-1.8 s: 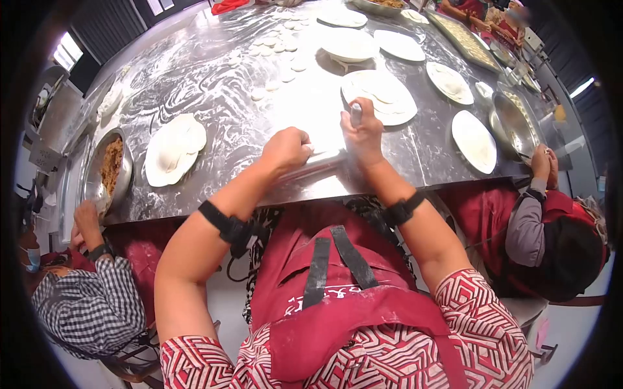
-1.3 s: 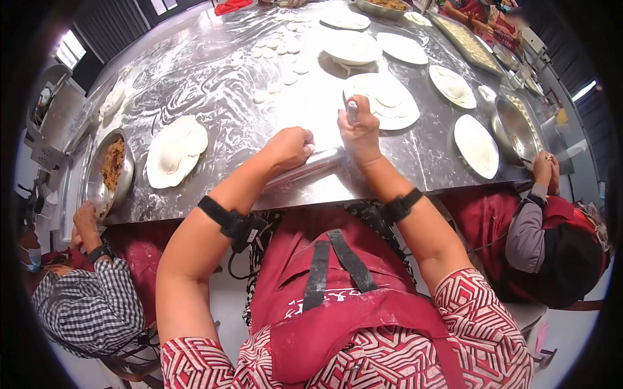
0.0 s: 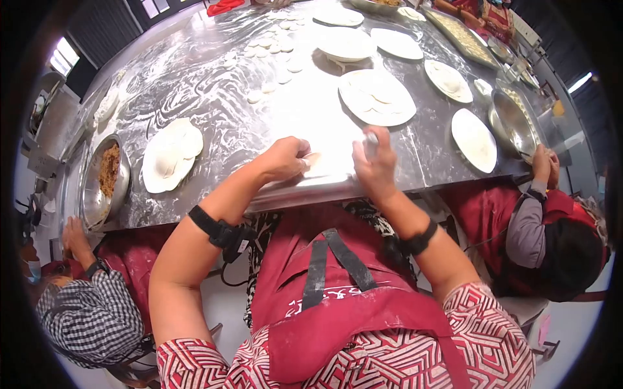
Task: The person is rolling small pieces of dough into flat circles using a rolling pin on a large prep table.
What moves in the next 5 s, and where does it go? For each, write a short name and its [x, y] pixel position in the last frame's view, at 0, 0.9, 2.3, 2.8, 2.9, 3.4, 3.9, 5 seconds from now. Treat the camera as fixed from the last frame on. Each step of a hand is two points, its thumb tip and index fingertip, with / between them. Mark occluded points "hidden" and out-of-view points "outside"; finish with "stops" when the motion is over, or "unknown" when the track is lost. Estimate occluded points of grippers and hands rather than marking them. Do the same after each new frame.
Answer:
metal rolling pin with handle: [304, 192] [306, 192] [318, 185] [312, 189] [306, 194] [308, 168] [308, 168] [305, 172]
piece of dough: [313, 162] [314, 164] [374, 94] stops
piece of dough: [254, 97] [254, 97] [254, 97] [272, 114] [287, 114] [311, 149] [310, 151] [316, 155]
left hand: [308, 163]/[305, 161] [305, 161]/[304, 157] [341, 77]/[337, 72] [275, 108]/[274, 105] [289, 119]/[285, 114] [310, 151]/[309, 146] [305, 153]/[303, 151] [310, 154]/[311, 151]
right hand: [357, 144]/[368, 133] [359, 149]/[370, 138] [358, 169]/[371, 150] [360, 158]/[371, 143] [357, 163]/[367, 148] [338, 110]/[348, 96] [345, 115]/[352, 104] [344, 117]/[354, 106]

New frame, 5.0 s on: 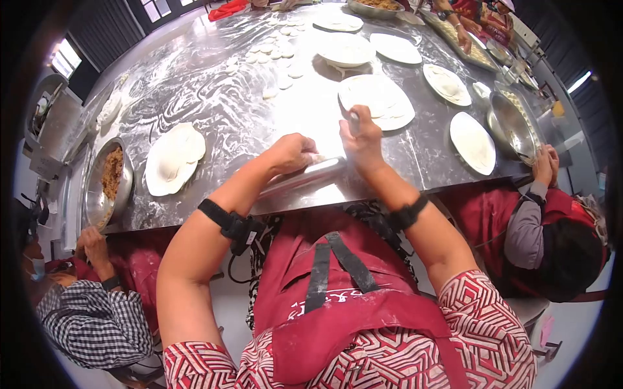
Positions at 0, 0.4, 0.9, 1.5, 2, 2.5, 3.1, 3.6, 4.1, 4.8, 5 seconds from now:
metal rolling pin with handle: [306, 176] [302, 173] [303, 171] [307, 184] [303, 179] [321, 187] [308, 194] [309, 175] [312, 179] [310, 180] [304, 195]
piece of dough: [316, 159] [315, 158] [317, 163] [317, 160] [315, 162] [370, 111] [381, 99] stops
piece of dough: [270, 93] [270, 93] [270, 93] [270, 93] [270, 93] [270, 93] [278, 95] [317, 158] [321, 161] [324, 162] [316, 168]
left hand: [310, 158]/[311, 156] [308, 153]/[308, 152] [311, 154]/[308, 153] [310, 158]/[309, 155] [311, 160]/[305, 162] [368, 97]/[368, 97] [279, 108]/[277, 102] [312, 159]/[312, 155] [318, 162]/[315, 159] [315, 159]/[312, 157] [308, 164]/[306, 164]
right hand: [344, 122]/[353, 111] [339, 115]/[346, 103] [339, 114]/[347, 103] [353, 136]/[363, 125] [347, 126]/[358, 113] [358, 168]/[370, 153] [358, 159]/[367, 145] [342, 121]/[351, 110] [348, 125]/[357, 116] [350, 131]/[359, 120] [357, 147]/[366, 137]

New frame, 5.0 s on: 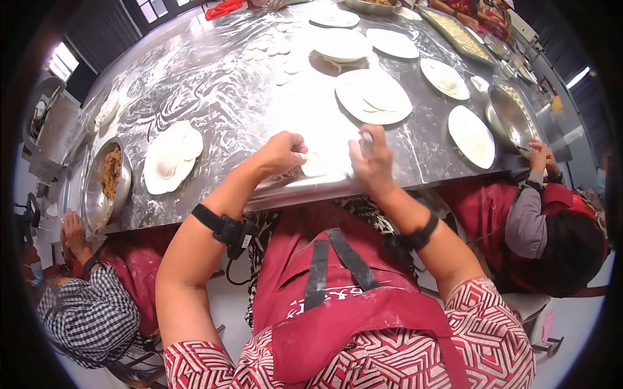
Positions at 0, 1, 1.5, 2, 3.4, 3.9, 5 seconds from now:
metal rolling pin with handle: [302, 190] [302, 184] [303, 179] [303, 171] [310, 191] [311, 174] [306, 172]
piece of dough: [313, 162] [312, 163] [314, 159] [316, 156] [317, 167] [359, 83] [359, 83]
piece of dough: [281, 80] [281, 80] [281, 80] [281, 80] [281, 80] [284, 71] [317, 152]
left hand: [305, 159]/[303, 159] [304, 162]/[303, 162] [308, 161]/[306, 160] [309, 158]/[307, 156] [321, 154]/[322, 152] [290, 76]/[288, 70] [314, 154]/[311, 152]
right hand: [354, 141]/[363, 129] [351, 135]/[360, 123] [348, 129]/[358, 118] [341, 119]/[352, 108] [357, 162]/[370, 147] [351, 160]/[364, 141] [339, 117]/[349, 106]

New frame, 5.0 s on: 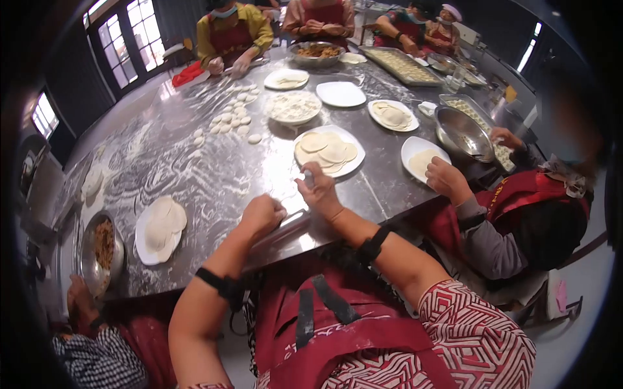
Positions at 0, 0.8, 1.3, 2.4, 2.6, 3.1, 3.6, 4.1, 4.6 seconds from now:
metal rolling pin with handle: [278, 231] [276, 244] [276, 243] [273, 230] [277, 243] [276, 236] [272, 233] [286, 244] [279, 235]
piece of dough: [285, 213] [284, 222] [283, 219] [280, 214] [282, 219] [284, 214] [281, 215] [305, 187] [331, 146]
left hand: [283, 214]/[281, 213] [275, 219]/[274, 218] [275, 219]/[276, 217] [272, 216]/[269, 216] [272, 217]/[269, 215] [279, 215]/[275, 216] [274, 218]/[271, 217] [311, 181]/[310, 177] [264, 143]/[267, 138]
right hand: [298, 180]/[304, 168] [312, 197]/[316, 184] [310, 192]/[316, 183] [297, 174]/[301, 164] [312, 196]/[317, 185] [305, 186]/[311, 175] [298, 178]/[304, 166] [321, 219]/[327, 206] [315, 219]/[320, 199]

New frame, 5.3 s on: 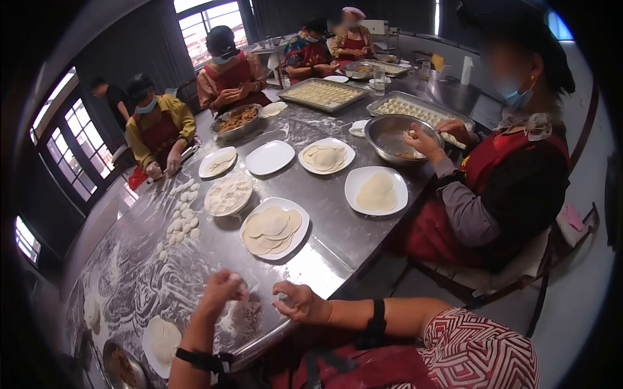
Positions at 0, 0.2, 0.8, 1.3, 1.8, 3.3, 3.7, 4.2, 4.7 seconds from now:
piece of dough: [237, 283] [257, 305] [258, 317] stops
left hand: [239, 279]/[240, 281] [259, 304]/[258, 301] [253, 315]/[253, 313] [250, 315]/[250, 315] [248, 313]/[248, 309] [251, 315]/[251, 315] [253, 314]/[251, 311] [249, 315]/[250, 311] [256, 321]/[248, 318]
right hand: [275, 304]/[275, 292] [270, 296]/[268, 283] [267, 293]/[269, 280] [272, 295]/[271, 285] stops

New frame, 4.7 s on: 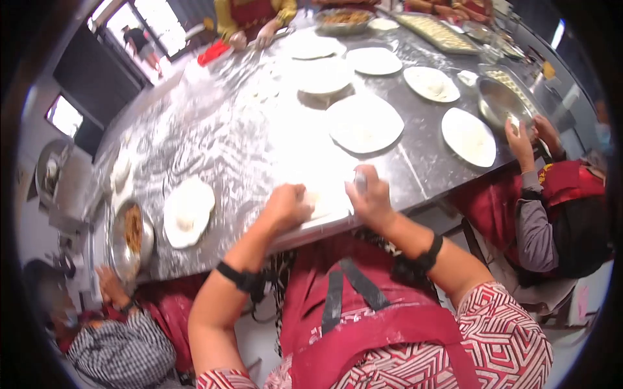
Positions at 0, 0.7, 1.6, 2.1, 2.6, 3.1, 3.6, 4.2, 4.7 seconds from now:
metal rolling pin with handle: [311, 231] [319, 224] [290, 206] [287, 195] [287, 201] [293, 217] [292, 198] [301, 223] [301, 234]
piece of dough: [316, 204] [372, 122] stops
bunch of small dough pieces: [268, 88] [268, 88] [268, 88] [263, 91] [281, 114] [298, 166] stops
pair of small dough pieces: [225, 112] [225, 112] [223, 109] [233, 105] [233, 105] [242, 110] [277, 103] [305, 137] [285, 144]
left hand: [311, 208]/[302, 203] [346, 116]/[344, 114] [232, 112]/[215, 111] [272, 88]/[262, 80] [294, 115]/[288, 101] [253, 112]/[240, 105] [287, 101]/[279, 95] [310, 142]/[306, 135] [290, 181]/[289, 183]
right hand: [348, 186]/[355, 169] [353, 201]/[361, 183] [336, 181]/[339, 170] [334, 179]/[338, 173] [335, 177]/[336, 153] [343, 187]/[345, 169] [337, 181]/[334, 159] [344, 188]/[346, 169] [342, 186]/[347, 170]

